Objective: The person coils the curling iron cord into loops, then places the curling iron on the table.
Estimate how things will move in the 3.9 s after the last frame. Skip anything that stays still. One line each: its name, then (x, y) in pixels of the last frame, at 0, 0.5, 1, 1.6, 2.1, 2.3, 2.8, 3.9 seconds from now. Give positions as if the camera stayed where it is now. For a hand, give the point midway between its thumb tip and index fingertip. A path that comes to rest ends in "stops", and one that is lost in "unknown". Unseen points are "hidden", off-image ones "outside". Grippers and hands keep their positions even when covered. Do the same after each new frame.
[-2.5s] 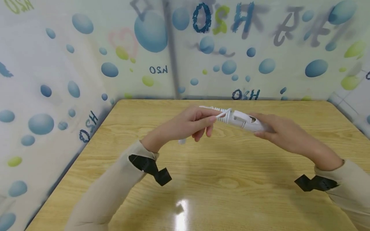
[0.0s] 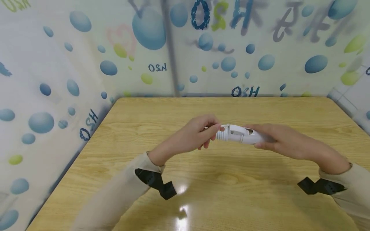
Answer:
white curling iron with cord: (232, 133) (236, 121) (229, 146) (223, 153) (215, 146) (215, 147) (216, 144) hidden
left hand: (217, 130) (226, 144) (218, 152) (207, 151) (202, 143) (202, 143) (203, 135) unknown
right hand: (245, 136) (250, 125) (246, 145) (234, 152) (225, 146) (225, 147) (228, 143) unknown

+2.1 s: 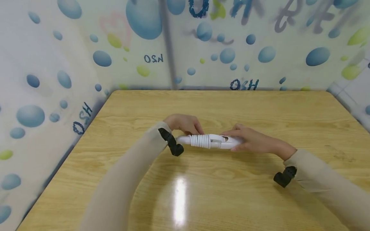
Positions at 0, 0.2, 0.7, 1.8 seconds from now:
left hand: (200, 138) (199, 138) (200, 130) unknown

